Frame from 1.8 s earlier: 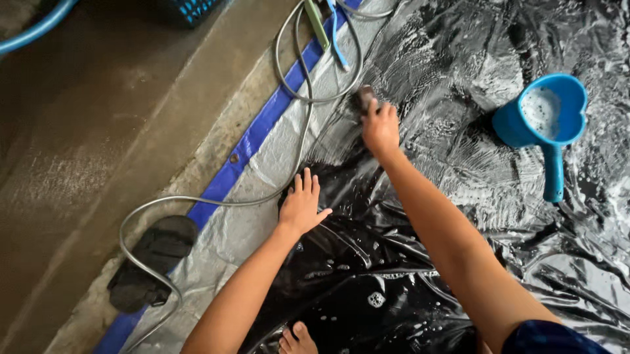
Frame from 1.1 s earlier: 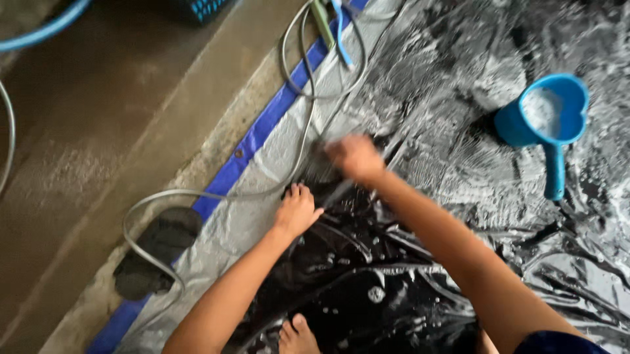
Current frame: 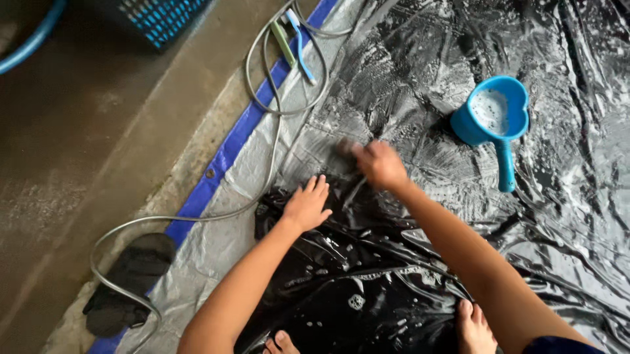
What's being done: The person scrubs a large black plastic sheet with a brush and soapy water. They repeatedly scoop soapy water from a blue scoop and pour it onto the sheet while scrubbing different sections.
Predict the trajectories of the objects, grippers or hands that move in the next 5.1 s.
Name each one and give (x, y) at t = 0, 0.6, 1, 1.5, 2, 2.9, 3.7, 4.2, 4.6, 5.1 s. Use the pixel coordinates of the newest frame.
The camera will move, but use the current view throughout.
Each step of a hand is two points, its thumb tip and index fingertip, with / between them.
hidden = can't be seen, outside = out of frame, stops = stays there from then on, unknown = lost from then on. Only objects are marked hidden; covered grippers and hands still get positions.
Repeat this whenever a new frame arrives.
brown scrub brush: (352, 149) (363, 123) (361, 139) (361, 138) (339, 119) (337, 115) (322, 136) (323, 125) (301, 133) (304, 156)
left hand: (332, 218)/(328, 190) (339, 172)/(331, 165) (332, 131)/(346, 108) (331, 117)/(336, 115) (318, 155)/(315, 137) (322, 168)/(323, 147) (322, 170)/(321, 147) (321, 175)/(321, 151) (314, 185)/(319, 160) (305, 205)/(293, 190)
right hand: (356, 167)/(350, 148) (359, 141)/(364, 116) (360, 158)/(365, 138) (359, 157)/(364, 136) (340, 135)/(342, 114) (338, 131)/(339, 111) (330, 148)/(321, 137) (327, 136)/(321, 128) (305, 146)/(293, 135) (312, 167)/(304, 154)

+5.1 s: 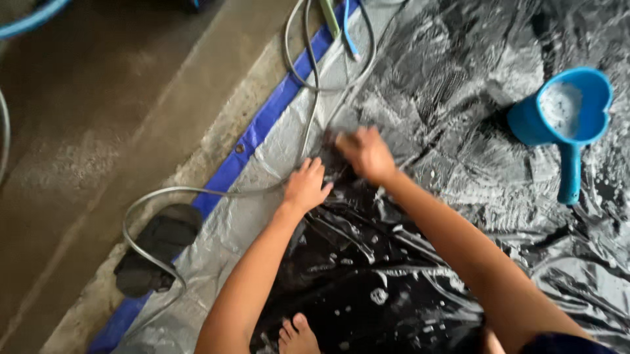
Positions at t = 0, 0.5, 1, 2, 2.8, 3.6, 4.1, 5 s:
brown scrub brush: (342, 142) (365, 160) (402, 149) (454, 158) (490, 158) (469, 174) (408, 233) (438, 163)
large black plastic sheet: (492, 194) (492, 194) (492, 194) (492, 194) (492, 194) (492, 194) (492, 194) (468, 207)
left hand: (334, 192)/(324, 175) (332, 204)/(316, 173) (354, 209)/(346, 171) (379, 217)/(384, 175) (405, 234)/(412, 220) (399, 226)/(392, 177) (383, 246)/(381, 192) (293, 193)/(285, 191)
right hand: (348, 154)/(342, 140) (368, 178)/(359, 163) (375, 212)/(360, 199) (436, 191)/(430, 172) (476, 177)/(489, 153) (474, 197)/(466, 175) (418, 244)/(398, 235) (332, 247)/(334, 236)

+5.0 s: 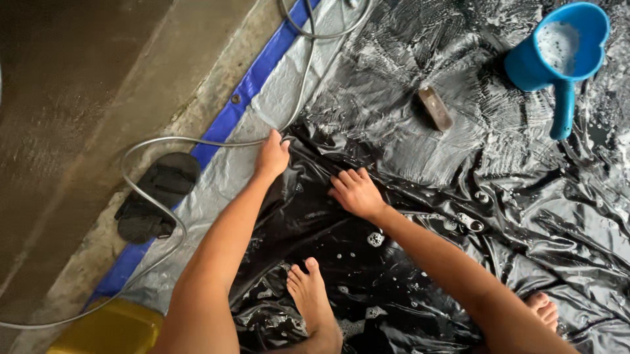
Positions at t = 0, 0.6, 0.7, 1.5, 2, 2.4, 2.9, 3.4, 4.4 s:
brown scrub brush: (434, 108) (434, 108) (434, 108) (434, 108) (441, 94) (576, 45) (551, 55) (463, 79) (359, 138)
blue heart-shaped scoop: (560, 49) (560, 49) (560, 49) (560, 49) (560, 49) (560, 49) (543, 61) (464, 78) (466, 81)
large black plastic sheet: (463, 162) (461, 167) (460, 168) (473, 177) stops
left hand: (289, 144)/(282, 143) (299, 186)/(277, 181) (293, 191)/(281, 183) (314, 183)/(320, 150) (379, 177)/(388, 138) (555, 111)/(526, 105) (532, 98)/(515, 115) (460, 127)/(452, 136) (321, 214)/(321, 192)
right hand: (328, 194)/(330, 184) (319, 208)/(324, 211) (317, 211)/(322, 212) (320, 221)/(325, 217) (443, 113)/(441, 96) (552, 65)/(588, 43) (533, 78)/(559, 54) (457, 106)/(470, 85) (366, 154)/(357, 137)

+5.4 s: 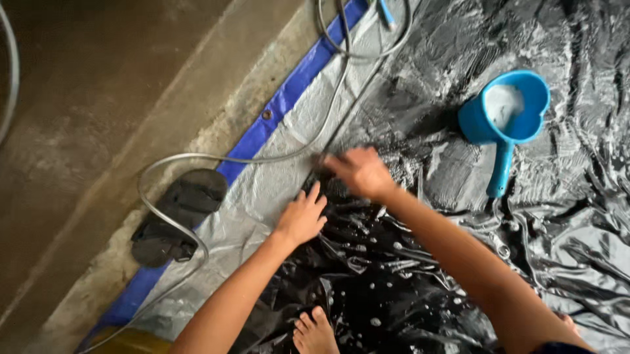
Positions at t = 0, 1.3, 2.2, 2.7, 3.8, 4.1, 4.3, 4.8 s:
brown scrub brush: (330, 163) (391, 121) (370, 164) (405, 152) (422, 179) (423, 181) (417, 206) (440, 217)
left hand: (326, 225)/(324, 205) (351, 186)/(355, 169) (312, 241)/(297, 228) (342, 231)/(343, 207) (341, 243)/(344, 208) (396, 255)/(413, 227) (404, 246)/(406, 237) (403, 249)/(407, 244)
right hand: (343, 155)/(336, 138) (394, 141)/(392, 121) (369, 180)/(371, 169) (400, 171)/(400, 154) (422, 195)/(421, 179) (421, 196)/(423, 176) (417, 224)/(413, 204) (440, 230)/(436, 213)

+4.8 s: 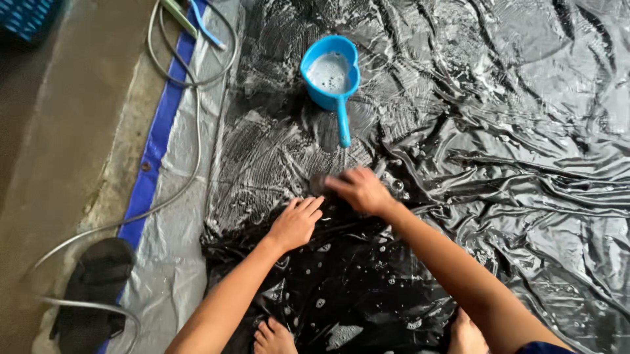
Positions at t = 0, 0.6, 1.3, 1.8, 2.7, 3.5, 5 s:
brown scrub brush: (327, 184) (386, 129) (286, 163) (224, 241) (242, 154) (215, 168) (394, 137)
left hand: (317, 226)/(319, 220) (334, 224)/(339, 218) (281, 242)/(281, 241) (220, 247)/(211, 238) (221, 254)/(212, 252) (231, 239)/(234, 212) (393, 229)/(389, 213)
right hand: (335, 194)/(322, 183) (386, 147)/(385, 127) (290, 181)/(286, 163) (242, 247)/(230, 245) (250, 168)/(239, 155) (238, 166)/(222, 149) (391, 160)/(390, 136)

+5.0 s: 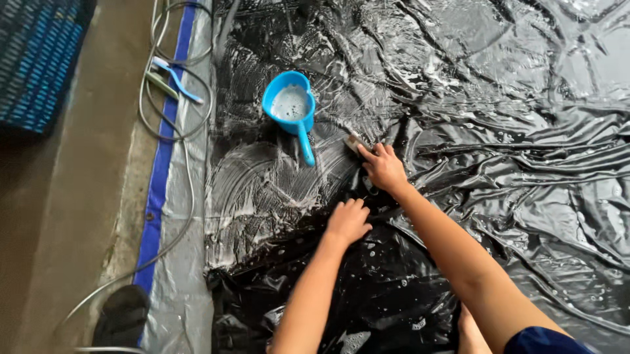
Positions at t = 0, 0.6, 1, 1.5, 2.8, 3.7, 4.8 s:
brown scrub brush: (357, 147) (340, 191) (359, 162) (338, 179) (301, 94) (383, 130) (382, 199)
left hand: (375, 231)/(370, 217) (383, 253)/(379, 247) (308, 229)/(298, 201) (294, 210)/(300, 198) (369, 197)/(342, 171) (378, 202)/(343, 171) (370, 222)/(341, 174)
right hand: (361, 168)/(353, 146) (349, 203)/(334, 190) (363, 184)/(355, 162) (350, 189)/(333, 179) (308, 111)/(300, 99) (396, 137)/(381, 130) (396, 207)/(378, 202)

